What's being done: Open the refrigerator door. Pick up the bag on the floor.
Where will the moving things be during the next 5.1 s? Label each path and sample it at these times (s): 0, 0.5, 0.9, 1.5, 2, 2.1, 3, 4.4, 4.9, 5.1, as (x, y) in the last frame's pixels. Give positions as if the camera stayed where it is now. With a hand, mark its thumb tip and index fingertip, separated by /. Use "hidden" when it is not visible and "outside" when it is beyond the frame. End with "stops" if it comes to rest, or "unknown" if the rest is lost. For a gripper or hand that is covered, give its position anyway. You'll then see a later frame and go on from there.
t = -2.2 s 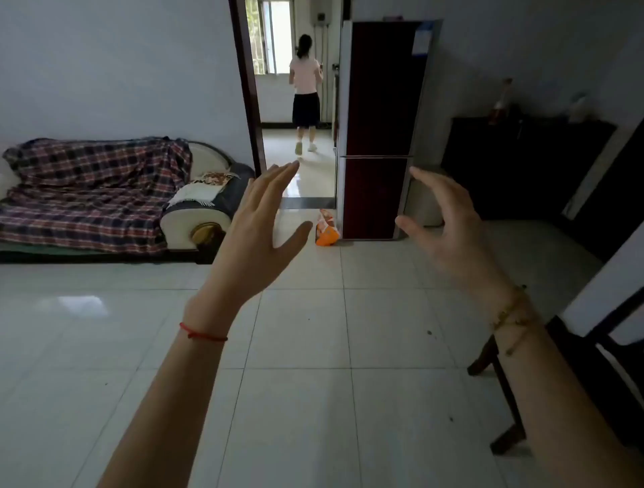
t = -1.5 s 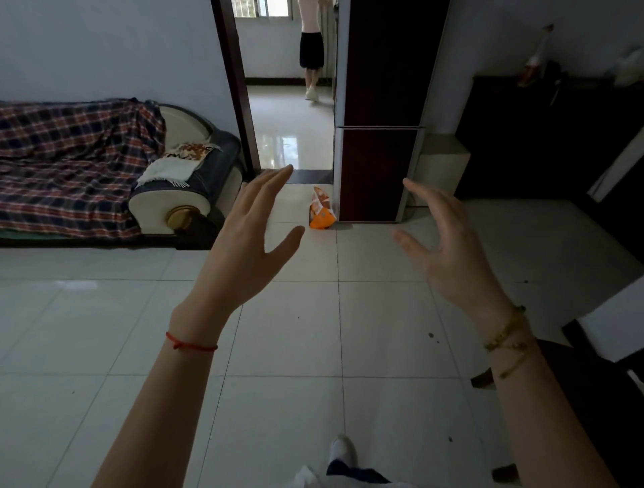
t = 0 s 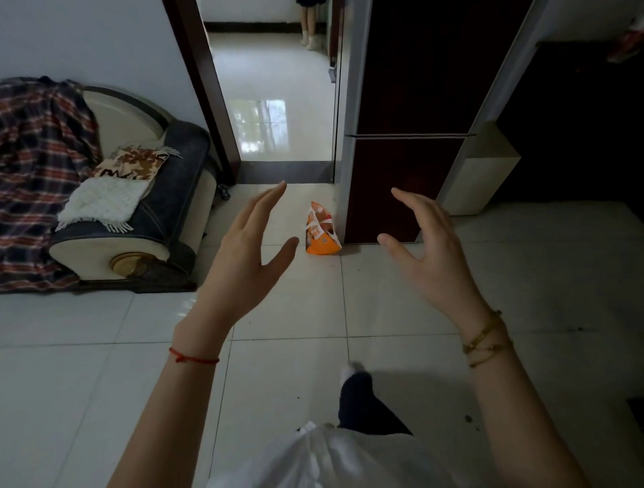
dark red upper refrigerator door: (428, 60) (428, 60) (428, 60) (428, 60) (428, 60) (444, 11) (467, 20) (577, 14) outside outside
left hand: (295, 238)/(281, 183) (328, 129)/(318, 88) (348, 77)/(337, 44) (354, 38)/(344, 16) (354, 28)/(354, 9) (352, 28)/(353, 11) (380, 32)/(387, 30) (520, 49)/(534, 38) (577, 56)/(591, 46) (593, 54)/(612, 46)
right hand: (381, 236)/(394, 191) (376, 131)/(385, 102) (378, 80)/(387, 56) (358, 44)/(371, 19) (349, 39)/(364, 15) (347, 39)/(363, 14) (384, 39)/(410, 30) (566, 75)/(601, 40) (612, 63)/outside (634, 64)/outside

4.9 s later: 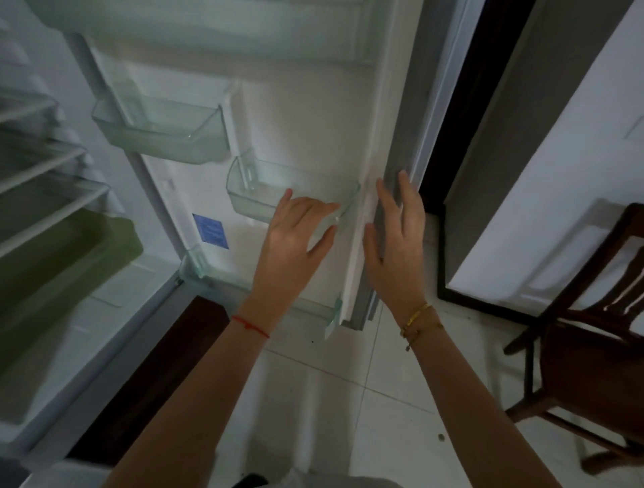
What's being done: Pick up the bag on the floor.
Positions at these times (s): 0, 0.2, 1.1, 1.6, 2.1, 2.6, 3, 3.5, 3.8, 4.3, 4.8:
dark red upper refrigerator door: (282, 136) (286, 128) (273, 87) (264, 84) (263, 78) (273, 73) (301, 132) stops
left hand: (328, 223)/(329, 206) (330, 205)/(338, 190) (330, 153)/(340, 135) (322, 146)/(330, 124) (321, 143)/(329, 115) (327, 146)/(330, 115) (314, 165)/(308, 141) (286, 261)/(266, 237) (255, 321)/(227, 301) outside outside
right hand: (375, 218)/(385, 182) (378, 199)/(389, 163) (377, 133)/(385, 103) (364, 127)/(364, 100) (359, 117)/(356, 93) (362, 126)/(364, 105) (356, 153)/(354, 133) (326, 223)/(317, 203) (293, 268)/(280, 246) (201, 377)/(181, 355) outside

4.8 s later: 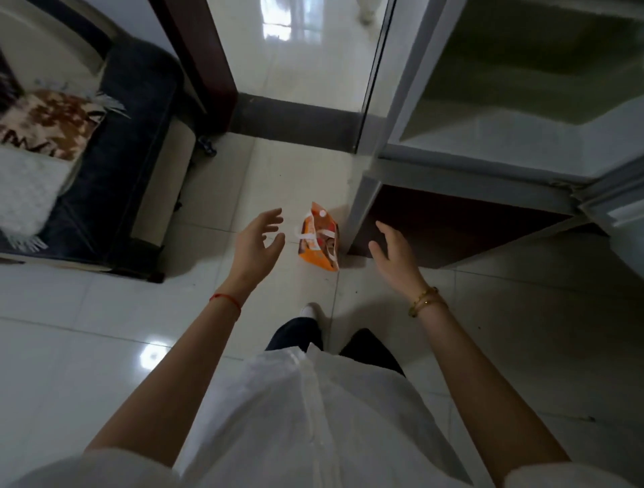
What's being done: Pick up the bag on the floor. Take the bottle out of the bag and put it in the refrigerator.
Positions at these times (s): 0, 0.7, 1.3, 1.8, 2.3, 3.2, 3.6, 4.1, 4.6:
orange and white bag: (319, 239) (319, 239) (320, 234) (319, 232) (320, 244) (361, 296) (413, 340) (483, 393) (589, 410)
red-capped bottle with blue and red label: hidden (330, 228) (330, 228) (330, 228) (325, 242) (370, 287) (411, 339) (475, 392) (569, 409)
white-capped clear bottle: (321, 216) (321, 216) (321, 216) (321, 216) (329, 226) (392, 278) hidden hidden hidden
green-capped clear bottle: hidden hidden hidden hidden (328, 260) (367, 333) (423, 384) (502, 446) (625, 471)
left hand: (281, 235)/(280, 213) (298, 237)/(293, 235) (306, 229)/(306, 231) (307, 216)/(309, 218) (305, 222)/(310, 226) (364, 246)/(368, 258) (463, 283)/(471, 302) (589, 363)/(613, 382) outside
right hand: (372, 241)/(378, 222) (333, 235)/(331, 232) (319, 245)/(325, 244) (325, 235)/(325, 238) (340, 243)/(340, 242) (415, 297)/(403, 305) (468, 366)/(450, 364) (528, 431)/(506, 424) (583, 416)/(585, 426)

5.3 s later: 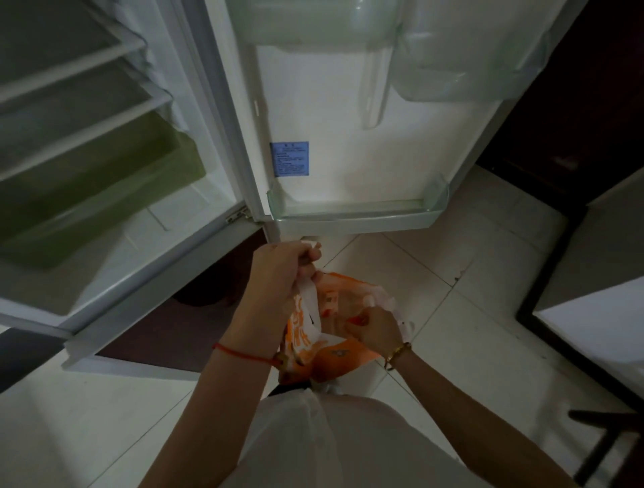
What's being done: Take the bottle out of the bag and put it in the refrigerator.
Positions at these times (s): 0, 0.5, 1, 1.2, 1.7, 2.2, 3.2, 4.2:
orange and white bag: (334, 330) (310, 303) (297, 284) (295, 278) (300, 265) (301, 263) (268, 302) (269, 286)
red-capped bottle with blue and red label: (352, 318) (337, 283) (335, 175) (317, 172) (291, 189) stops
white-capped clear bottle: (363, 303) hidden hidden hidden hidden hidden (305, 287) (328, 172)
left hand: (313, 247)/(325, 248) (299, 219)/(312, 220) (279, 217)/(289, 216) (272, 218)/(282, 217) (276, 215)/(288, 214) (277, 208)/(283, 209) (240, 225)/(248, 229) (245, 221)/(248, 222)
right hand: (346, 324)/(358, 333) (337, 267)/(350, 264) (342, 138)/(360, 136) (314, 145)/(331, 141) (280, 154)/(297, 153) (336, 236)/(341, 251) (307, 277)/(320, 288) (339, 145)/(358, 144)

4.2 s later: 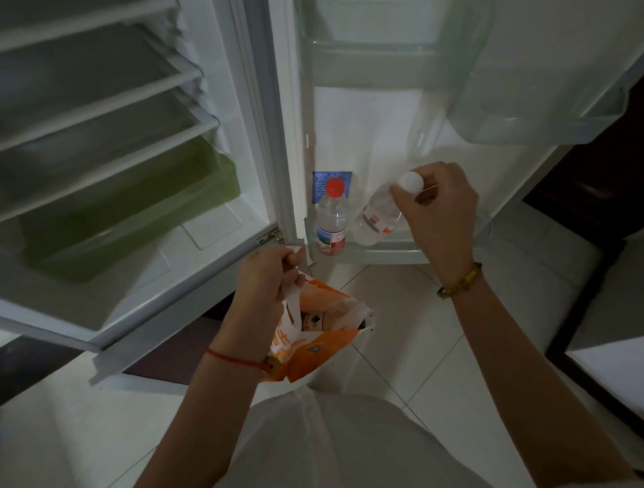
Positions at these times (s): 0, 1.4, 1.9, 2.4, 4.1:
orange and white bag: (317, 329) (332, 328) (330, 333) (322, 329) (404, 305)
white-capped clear bottle: (383, 212) (367, 215) stops
left hand: (293, 257)/(301, 262) (322, 246)/(335, 249) (319, 251)/(330, 254) (311, 250)/(320, 249) (375, 242)/(384, 247)
right hand: (395, 184)/(414, 183) (346, 320)/(343, 318) unknown

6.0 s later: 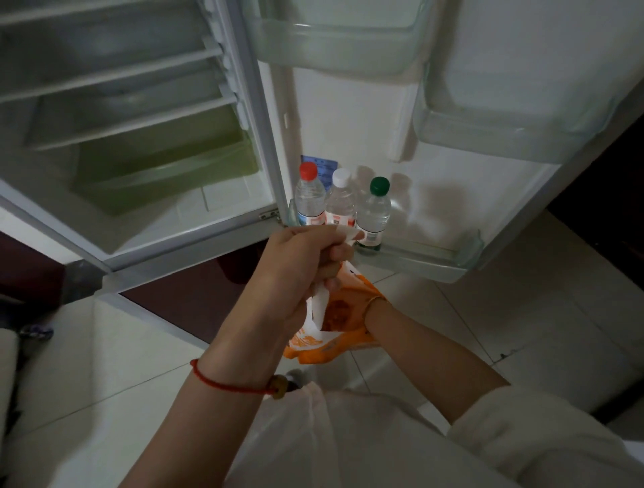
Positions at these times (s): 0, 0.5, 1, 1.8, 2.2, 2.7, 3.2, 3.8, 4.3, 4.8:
orange and white bag: (330, 317) (326, 320) (341, 304) (334, 296) (348, 287) (350, 288) (348, 299) (352, 319) (353, 320) (367, 306)
red-capped bottle with red label: hidden hidden (347, 288) (432, 204) (410, 215) (413, 219) stops
left hand: (342, 235)/(364, 240) (332, 225)/(352, 226) (327, 207)/(351, 205) (327, 211)/(345, 208) (335, 212)/(335, 213) (345, 215)/(345, 216) (349, 223)/(366, 224) (346, 244)/(355, 247) (350, 235)/(355, 237) (345, 228)/(357, 230)

